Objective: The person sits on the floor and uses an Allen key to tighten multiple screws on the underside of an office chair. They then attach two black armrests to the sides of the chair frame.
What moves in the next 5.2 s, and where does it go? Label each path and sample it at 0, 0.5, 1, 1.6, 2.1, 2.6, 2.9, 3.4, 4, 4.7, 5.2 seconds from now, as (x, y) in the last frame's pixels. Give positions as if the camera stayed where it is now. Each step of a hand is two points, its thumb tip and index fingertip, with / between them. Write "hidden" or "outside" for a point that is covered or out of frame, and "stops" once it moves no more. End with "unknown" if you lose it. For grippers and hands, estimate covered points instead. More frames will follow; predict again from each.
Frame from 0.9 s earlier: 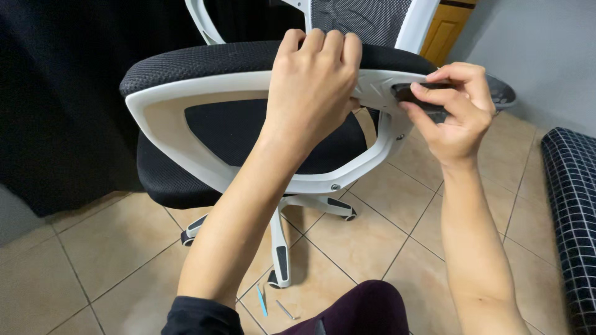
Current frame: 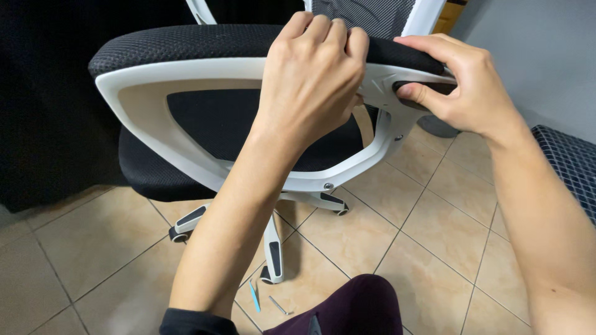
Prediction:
white and black office chair: (270, 126) (270, 124) (266, 128) (266, 144) (275, 151) (297, 142) (299, 137) (295, 135) (295, 135) (262, 117) (262, 120)
black plastic armrest cover: (426, 94) (390, 100) (327, 111) hidden hidden hidden hidden hidden hidden hidden hidden
black plastic armrest cover: (314, 327) (314, 327) (314, 327) outside outside (341, 273) (324, 247) (286, 219) (293, 181) (304, 159) (288, 152)
left hand: (348, 89)/(340, 58) (360, 100)/(307, 23) (261, 115)/(177, 69) (176, 144)/(117, 135) (307, 195)/(248, 162) (261, 187)/(193, 147) (288, 245)/(218, 187) (259, 231)/(250, 225) (237, 195)/(156, 139) (274, 182)/(210, 137) (268, 164)/(210, 138)
right hand: (398, 93)/(401, 41) (413, 110)/(415, 69) (363, 137)/(382, 98) outside/(308, 315) (319, 332)/(310, 311) (353, 247)/(352, 236) (345, 215)/(342, 206) (322, 193)/(320, 186) (306, 176)/(324, 172) (361, 144)/(370, 150) (346, 137)/(356, 138)

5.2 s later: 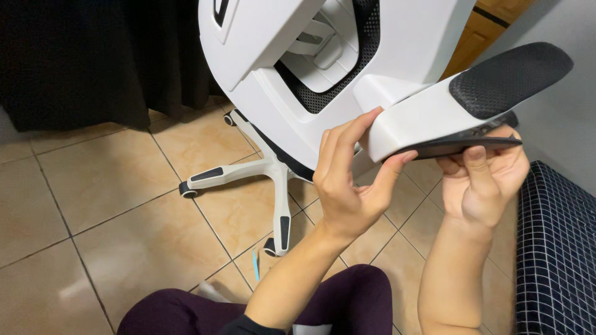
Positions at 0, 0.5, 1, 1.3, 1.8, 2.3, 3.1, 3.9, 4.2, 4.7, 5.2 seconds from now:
white and black office chair: (340, 102) (341, 103) (322, 114) (331, 125) (329, 129) (333, 136) (326, 127) (321, 106) (325, 111) (318, 105) (315, 104)
black plastic armrest cover: (456, 147) (463, 149) (305, 103) (278, 85) (265, 83) (264, 91) (262, 76) outside hidden hidden hidden
left hand: (413, 153)/(372, 112) (409, 164)/(381, 121) (301, 130)/(243, 69) (301, 117)/(264, 57) (311, 98)/(316, 88) (314, 106)/(305, 25) (226, 72)/(213, 38) (339, 162)/(334, 138) (274, 141)/(254, 111) (351, 178)/(336, 148) (275, 139)/(267, 122)
right hand: (477, 144)/(477, 147) (487, 148)/(484, 143) (359, 152)/(365, 120) (390, 115)/(440, 59) (370, 110)/(425, 55) (365, 114)/(420, 59) (310, 99)/(351, 44) (397, 160)/(399, 140) (358, 203)/(367, 176) (487, 121)/(482, 111) (374, 205)/(406, 159)

